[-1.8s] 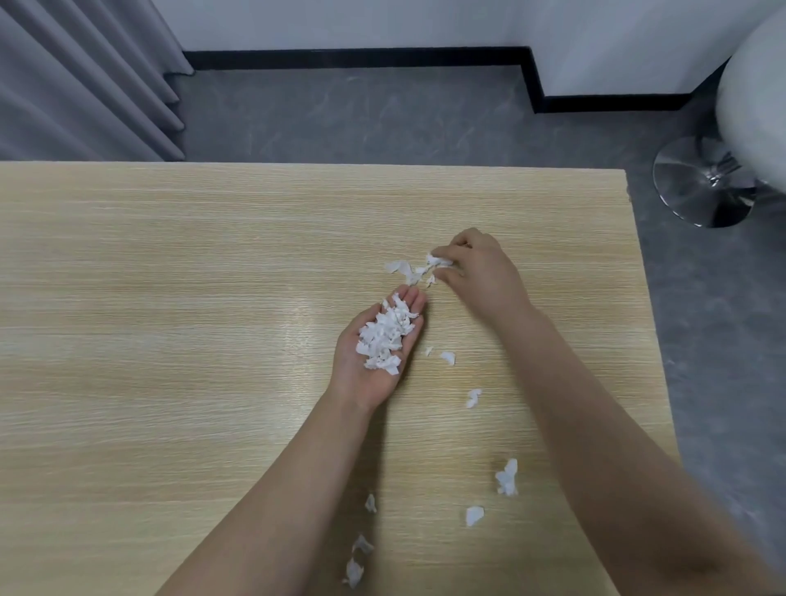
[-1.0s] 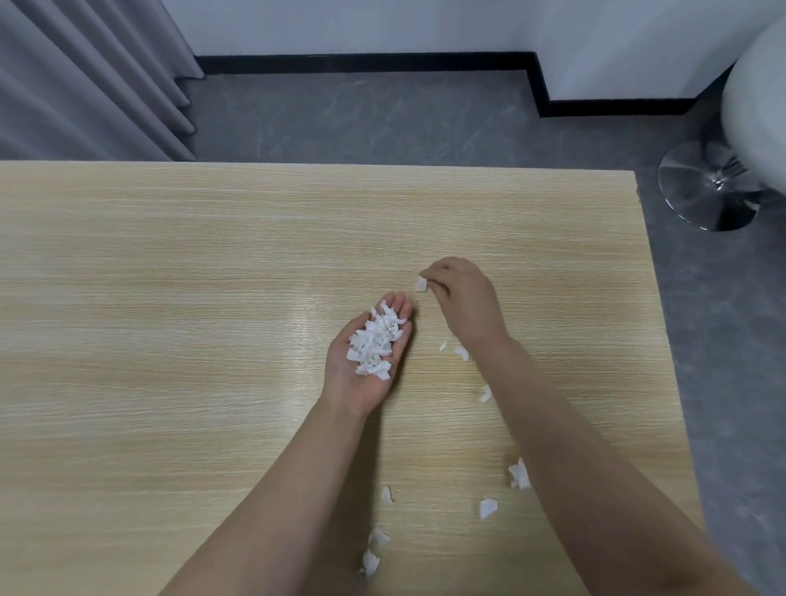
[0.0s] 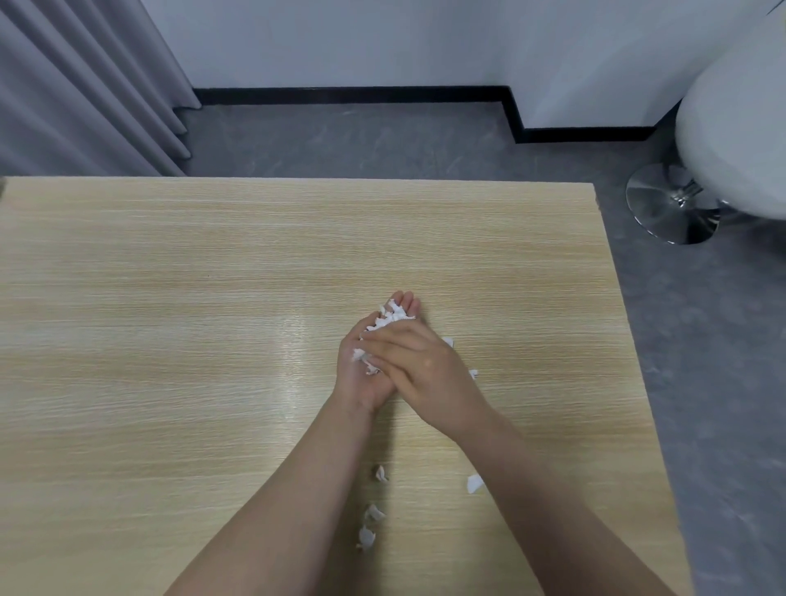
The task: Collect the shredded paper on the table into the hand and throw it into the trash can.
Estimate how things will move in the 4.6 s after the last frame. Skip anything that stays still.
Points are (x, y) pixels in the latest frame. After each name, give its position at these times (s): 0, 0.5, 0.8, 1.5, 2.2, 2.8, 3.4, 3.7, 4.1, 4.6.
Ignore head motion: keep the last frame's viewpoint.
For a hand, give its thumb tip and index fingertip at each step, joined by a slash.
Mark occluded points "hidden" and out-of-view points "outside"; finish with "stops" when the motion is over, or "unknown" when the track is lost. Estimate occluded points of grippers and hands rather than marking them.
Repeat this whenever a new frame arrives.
white shredded paper scraps: (381, 327) (380, 347) (374, 355) (370, 372) (372, 388) (378, 416) (382, 430) (388, 443) stops
left hand: (388, 316)/(404, 298) (383, 325)/(402, 305) (374, 333)/(400, 317) (368, 353)/(398, 334) (373, 363)/(395, 340) (381, 392)/(410, 372) (382, 411)/(409, 386) (400, 424)/(403, 412) (404, 418)/(410, 407) (393, 426)/(424, 402)
right hand: (382, 356)/(365, 341) (452, 327)/(446, 313) (451, 344)/(452, 330) (431, 339)/(426, 338) (403, 350)/(389, 343) (491, 378)/(492, 358) (461, 377)/(457, 371) (415, 398)/(409, 394) (410, 409)/(399, 400) (494, 413)/(482, 399)

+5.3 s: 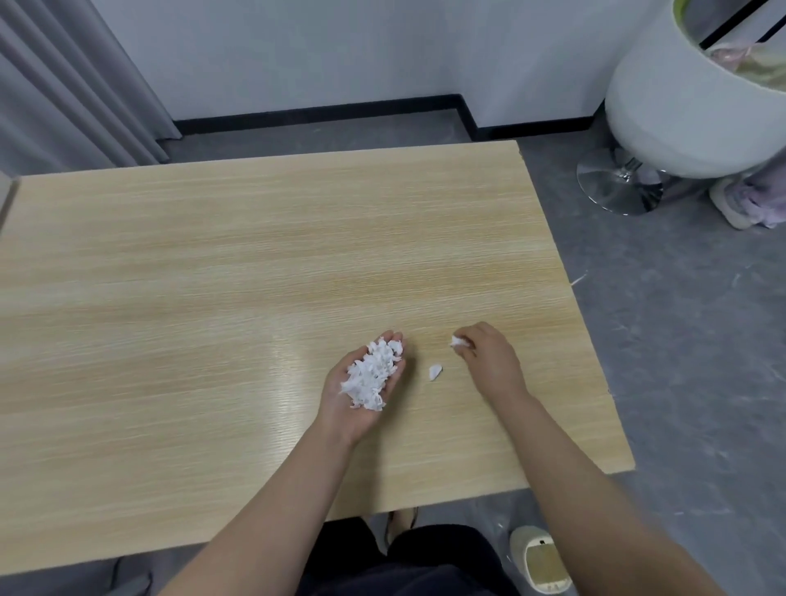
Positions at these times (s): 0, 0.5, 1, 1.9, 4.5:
white shredded paper scraps: (371, 375) (383, 390) (375, 404) (349, 409) (274, 447)
left hand: (372, 355)/(397, 338) (382, 369)/(400, 350) (375, 380)/(390, 371) (348, 389)/(369, 366) (279, 422)/(296, 400)
right hand: (456, 345)/(455, 338) (423, 346)/(414, 339) (398, 383)/(394, 378) (438, 373)/(437, 358) (360, 373)/(360, 369)

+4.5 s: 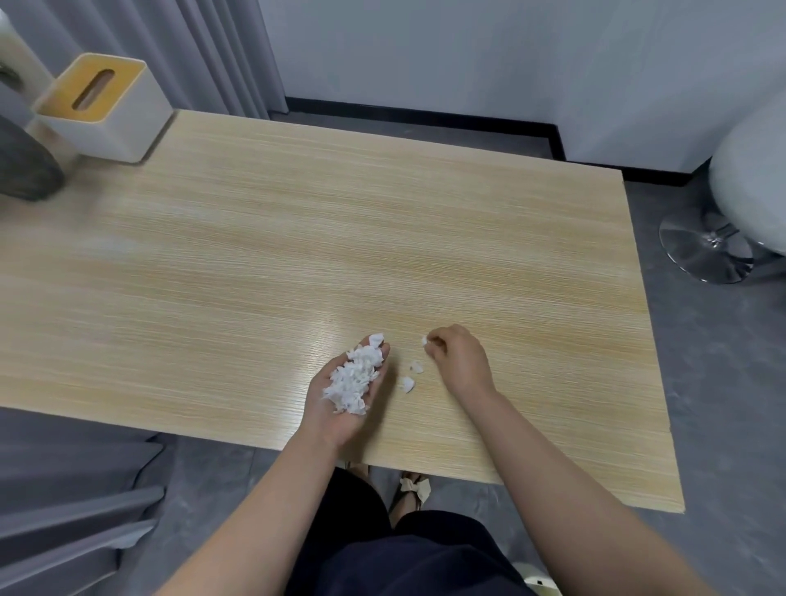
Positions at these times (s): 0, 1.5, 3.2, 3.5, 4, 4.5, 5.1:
white shredded paper scraps: (354, 376) (360, 376) (406, 349) (428, 338) (475, 327) (558, 386) outside
left hand: (369, 352)/(377, 344) (368, 366)/(377, 343) (412, 328)/(422, 329) (435, 323)/(465, 310) (486, 314)/(522, 310) (575, 378)/(617, 388) outside
right hand: (430, 342)/(429, 340) (407, 388)/(415, 357) (436, 315)/(425, 303) (508, 317)/(513, 286) (590, 357)/(629, 321) (698, 515)/(773, 501) outside

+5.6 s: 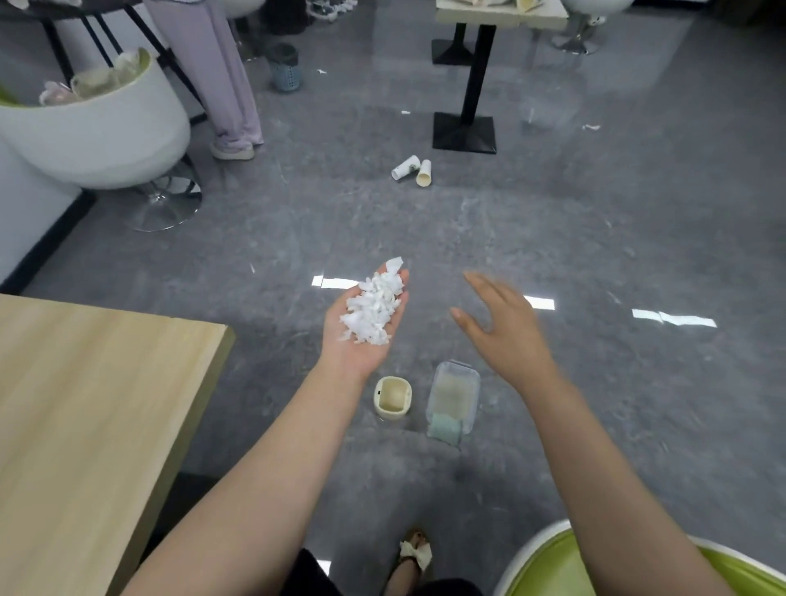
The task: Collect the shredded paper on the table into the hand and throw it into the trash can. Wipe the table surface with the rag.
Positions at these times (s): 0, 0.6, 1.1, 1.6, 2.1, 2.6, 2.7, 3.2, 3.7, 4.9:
white shredded paper scraps: (373, 304) (371, 303) (368, 340) (380, 379) (381, 382) (393, 402) stops
green knitted rag: (445, 429) (445, 429) (445, 429) (445, 429) (445, 429) (445, 429) (445, 429) (445, 429) (443, 433) (416, 388)
left hand: (373, 285)/(397, 269) (372, 284)/(391, 270) (367, 329)/(380, 321) (379, 374)/(389, 368) (379, 376)/(385, 376) (379, 375)/(394, 376) (379, 375)/(394, 375) (410, 385)/(415, 387) (440, 423)/(437, 420) (413, 373)/(412, 373)
right hand: (454, 308)/(466, 271) (442, 320)/(456, 295) (409, 346)/(420, 328) (409, 382)/(413, 367) (397, 395)/(399, 385) (401, 398)/(401, 390) (402, 399)/(402, 390) (440, 402)/(443, 395) (454, 419)/(459, 423) (432, 383)/(430, 382)

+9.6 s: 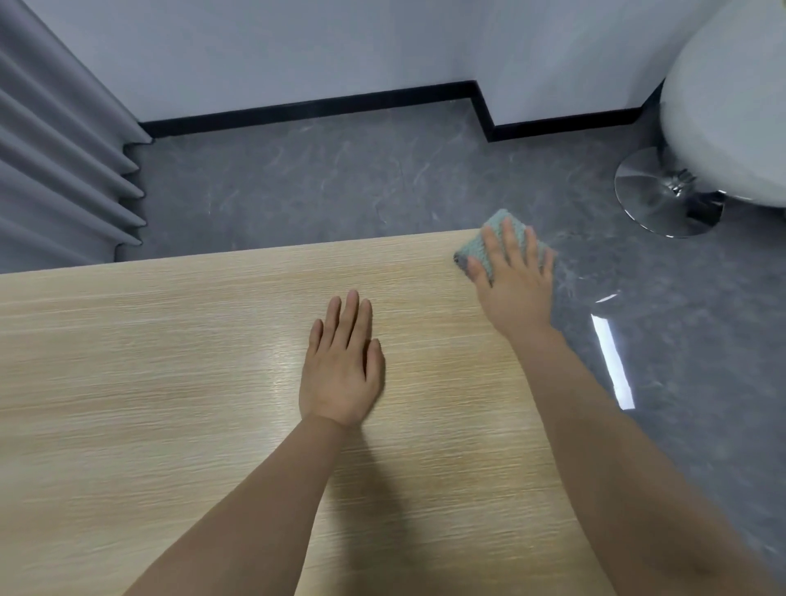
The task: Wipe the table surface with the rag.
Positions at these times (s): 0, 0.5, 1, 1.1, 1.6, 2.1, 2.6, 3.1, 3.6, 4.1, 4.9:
green knitted rag: (502, 254) (415, 287) (463, 268) (422, 286) (491, 251) (506, 281) (489, 321) (433, 354) (459, 341) (525, 335) (482, 375)
right hand: (475, 257)/(491, 225) (389, 305)/(380, 267) (430, 273)/(445, 236) (392, 302)/(393, 262) (456, 249)/(473, 219) (481, 289)/(494, 252) (464, 332)/(469, 289) (404, 378)/(402, 333) (428, 354)/(435, 312) (494, 336)/(507, 303) (449, 387)/(456, 343)

